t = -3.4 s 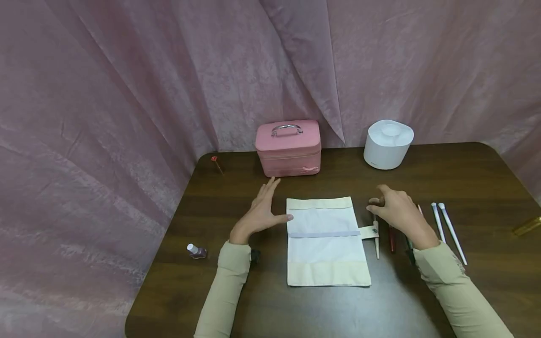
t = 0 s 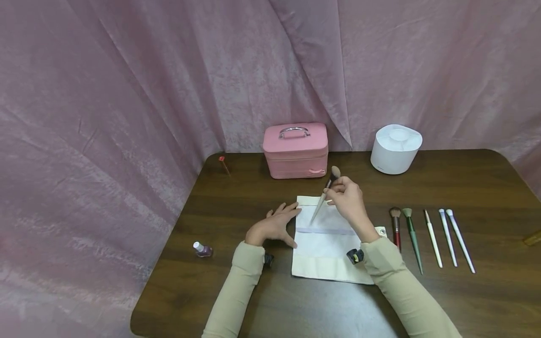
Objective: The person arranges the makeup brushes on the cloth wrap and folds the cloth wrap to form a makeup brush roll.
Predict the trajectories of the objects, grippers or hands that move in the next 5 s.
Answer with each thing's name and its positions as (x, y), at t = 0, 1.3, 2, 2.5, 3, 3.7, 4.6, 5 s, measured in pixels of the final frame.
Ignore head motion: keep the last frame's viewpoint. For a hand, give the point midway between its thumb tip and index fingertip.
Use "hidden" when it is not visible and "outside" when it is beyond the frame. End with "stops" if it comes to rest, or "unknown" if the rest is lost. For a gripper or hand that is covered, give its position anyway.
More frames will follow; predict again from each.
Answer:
cream-handled makeup brush with dark ferrule: (324, 195) (307, 215) (305, 223) (304, 230) stops
right hand: (324, 188) (307, 204) (304, 210) (305, 217) (305, 223) (303, 218) (335, 203) (356, 202)

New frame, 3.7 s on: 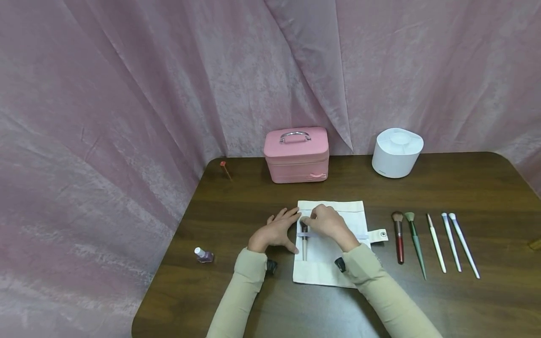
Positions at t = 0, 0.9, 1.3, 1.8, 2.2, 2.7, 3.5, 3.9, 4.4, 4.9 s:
red-handled makeup brush: (399, 238) (399, 238) (399, 238) (399, 238) (398, 239) (397, 238) (385, 220) (371, 211) (358, 205) (344, 205)
right hand: (305, 222) (336, 207) (358, 206) (386, 213) (395, 222) (393, 226) (381, 207) (370, 196) (358, 191) (346, 194)

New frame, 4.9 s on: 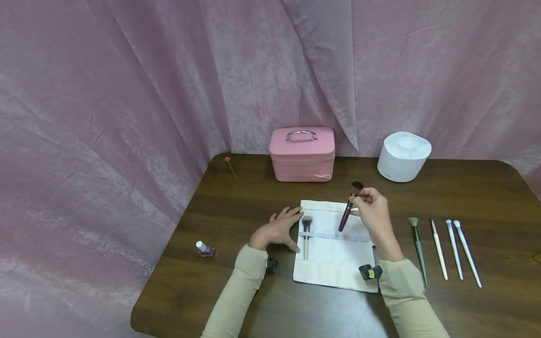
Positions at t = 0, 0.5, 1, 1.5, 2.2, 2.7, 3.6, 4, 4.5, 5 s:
red-handled makeup brush: (349, 207) (334, 210) (330, 213) (325, 218) (322, 233) (322, 237) (322, 243) stops
right hand: (351, 196) (337, 200) (331, 203) (326, 207) (322, 219) (324, 223) (322, 232) (324, 222) (339, 207) (370, 209)

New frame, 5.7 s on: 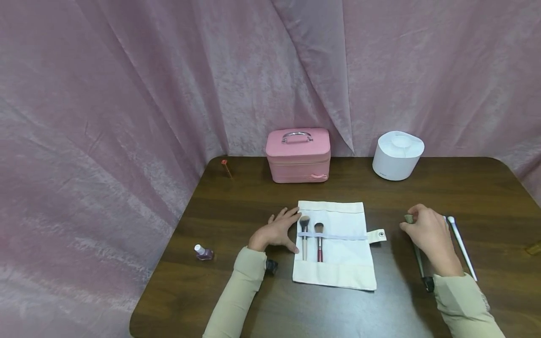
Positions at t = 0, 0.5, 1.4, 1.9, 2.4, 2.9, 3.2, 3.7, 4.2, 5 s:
green makeup brush: (417, 248) (416, 246) (410, 230) (402, 218) (385, 207) (365, 200) (358, 200) (347, 208) (336, 222) (334, 231)
right hand: (403, 219) (409, 231) (406, 212) (400, 200) (386, 191) (366, 190) (360, 191) (347, 198) (334, 209) (331, 214)

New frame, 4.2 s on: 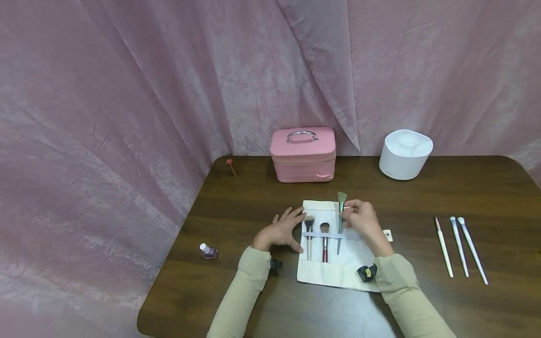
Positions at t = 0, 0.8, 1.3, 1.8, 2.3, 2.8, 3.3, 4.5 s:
green makeup brush: (341, 223) (338, 231) (340, 235) (338, 238) stops
right hand: (339, 209) (336, 214) (337, 220) (337, 226) (339, 228) (340, 229) (341, 218) (416, 213)

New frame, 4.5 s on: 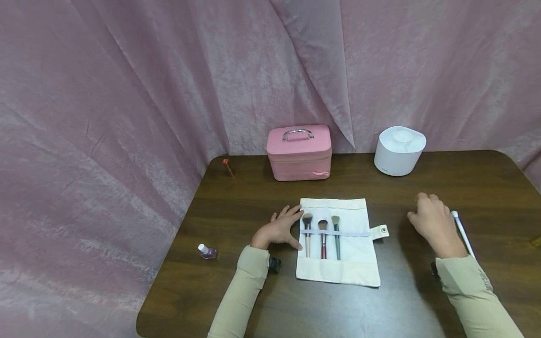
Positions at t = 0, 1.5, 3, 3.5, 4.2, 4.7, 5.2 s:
thin cream makeup brush with small tip: hidden (421, 232) (362, 204) (356, 210) (349, 220) (347, 228) (347, 234)
right hand: (411, 208) (408, 207) (369, 188) (360, 194) (347, 200) (344, 205) (342, 216)

